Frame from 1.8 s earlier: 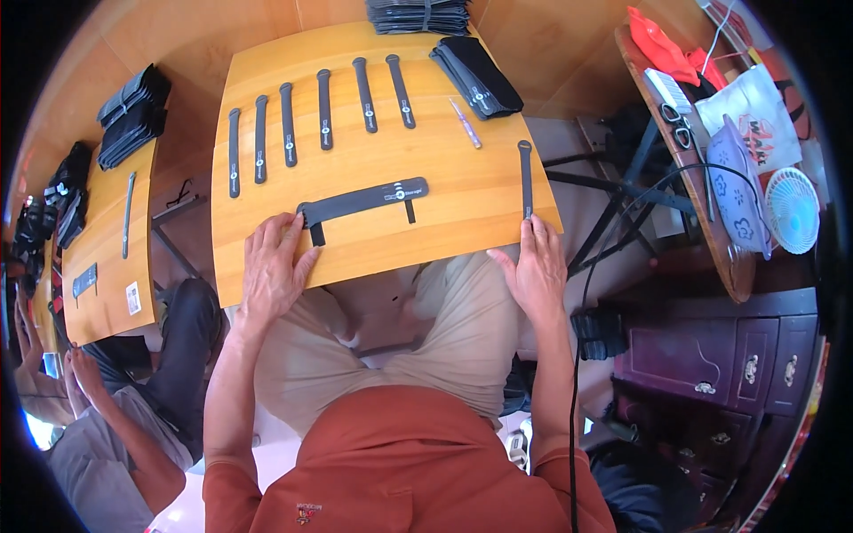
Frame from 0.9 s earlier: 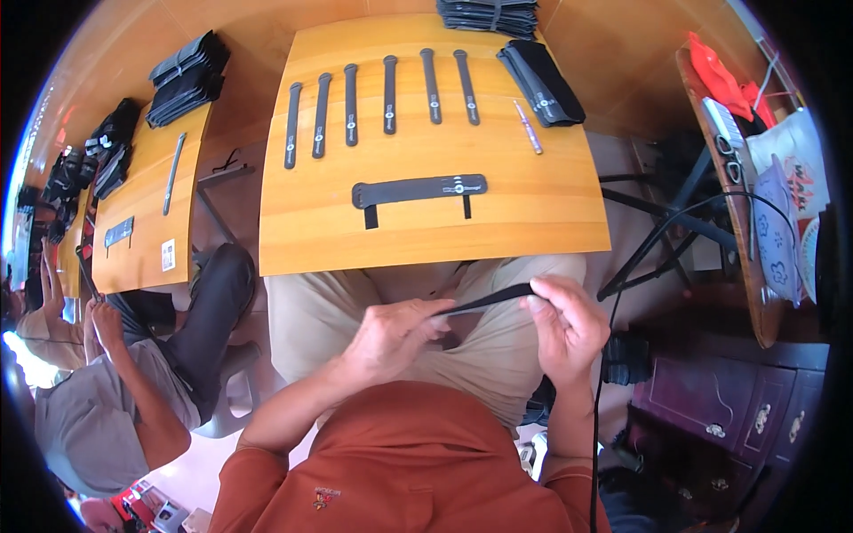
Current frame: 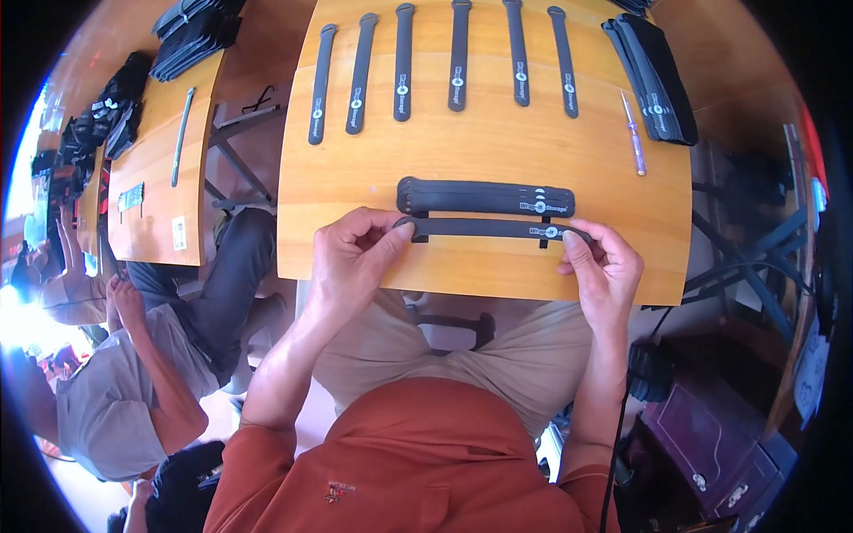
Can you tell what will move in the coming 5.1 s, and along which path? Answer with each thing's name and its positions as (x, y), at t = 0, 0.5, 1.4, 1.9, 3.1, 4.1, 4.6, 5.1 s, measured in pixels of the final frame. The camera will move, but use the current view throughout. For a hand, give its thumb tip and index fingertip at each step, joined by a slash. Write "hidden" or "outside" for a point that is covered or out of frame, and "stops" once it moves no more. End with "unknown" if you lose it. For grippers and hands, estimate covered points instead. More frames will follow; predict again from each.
dark gray cable strap with logo: (490, 228) (485, 212) stops
left hand: (402, 228)/(403, 225) (401, 211)/(401, 211) (401, 211)/(400, 210) (403, 211)/(400, 209) (401, 210)/(399, 210) (402, 210)/(399, 209) (401, 205)/(393, 202) (405, 198)/(395, 194)
right hand: (569, 233)/(566, 223) (569, 221)/(567, 214) (569, 218)/(570, 210) (571, 218)/(572, 210) (568, 215)/(569, 208) (569, 216)/(569, 207) (573, 212)/(576, 202) (463, 242)/(476, 202)

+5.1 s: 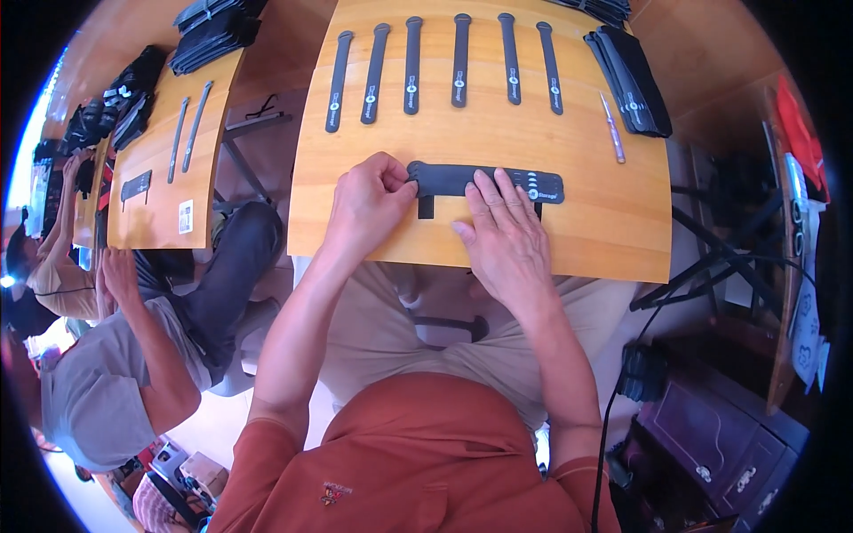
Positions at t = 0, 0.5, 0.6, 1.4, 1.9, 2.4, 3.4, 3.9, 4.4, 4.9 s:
dark gray cable strap with logo: (552, 67) (552, 67) (552, 67) (552, 67) (552, 67) (552, 67) (552, 67) (554, 73) (589, 103) (464, 250)
left hand: (409, 186)/(400, 183) (392, 187)/(387, 173) (402, 193)/(403, 179) (418, 212)/(421, 187) (447, 241)/(438, 190) (426, 238)/(414, 183) (428, 241)/(417, 186) (427, 241)/(413, 187) (425, 234)/(406, 178) (409, 213)/(414, 204)
right hand: (463, 223)/(474, 188) (459, 224)/(471, 187) (458, 224)/(470, 187) (462, 225)/(466, 189) (463, 224)/(466, 188) (463, 222)/(469, 183) (549, 99)/(559, 89) (561, 106)/(568, 104) (576, 149)/(580, 152) (515, 273)/(511, 264)

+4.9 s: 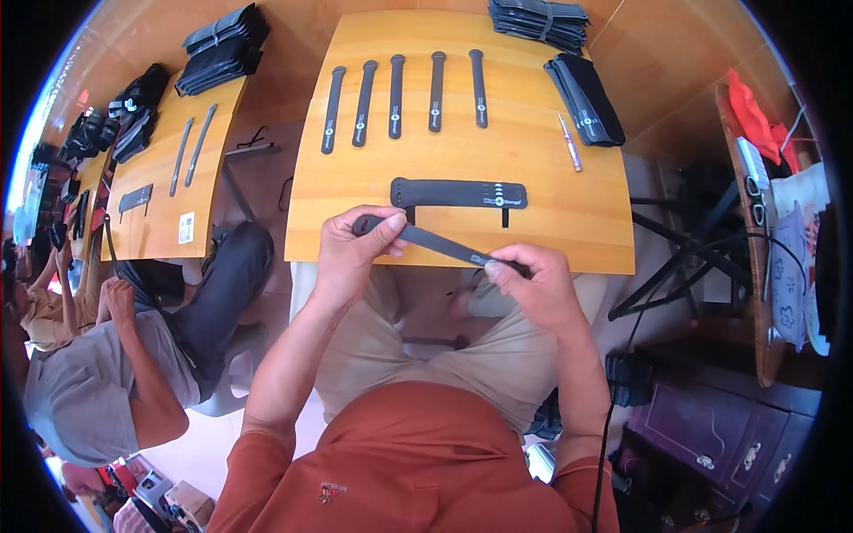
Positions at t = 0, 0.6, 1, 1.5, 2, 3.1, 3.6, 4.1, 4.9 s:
dark gray cable strap with logo: (443, 245) (451, 212) (454, 201) stops
right hand: (488, 267)/(485, 261) (512, 226)/(508, 224) (521, 215)/(520, 211) stops

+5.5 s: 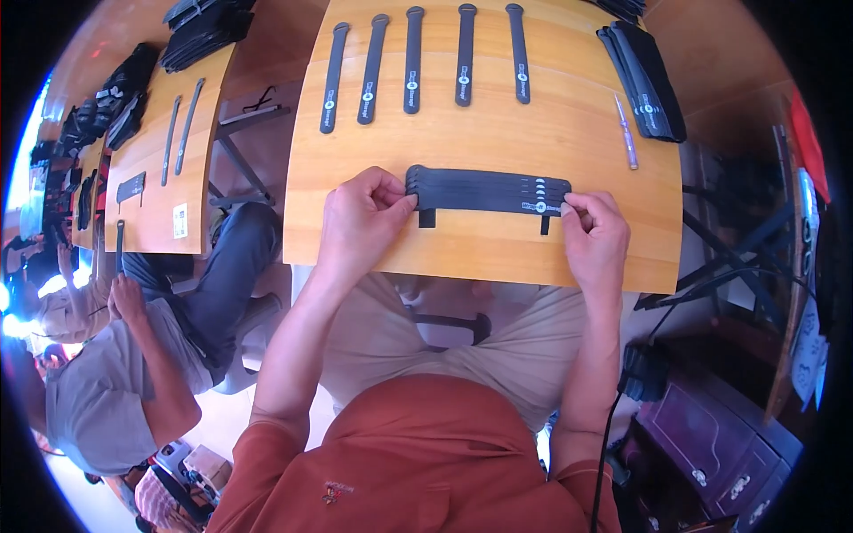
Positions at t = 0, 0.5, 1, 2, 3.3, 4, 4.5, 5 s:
dark gray cable strap with logo: (520, 52) (520, 52) (520, 52) (520, 52) (478, 254) (490, 212) stops
left hand: (407, 198)/(400, 194) (399, 197)/(395, 186) (458, 251)/(445, 189) (415, 246)/(403, 187) (399, 244)/(403, 233) (409, 205)/(411, 207) stops
right hand: (569, 208)/(569, 200) (568, 206)/(568, 198) (553, 210)/(555, 192) (529, 92)/(538, 87) (571, 271)/(570, 264) (572, 230)/(571, 223) (569, 224)/(570, 217) (569, 225)/(569, 212)

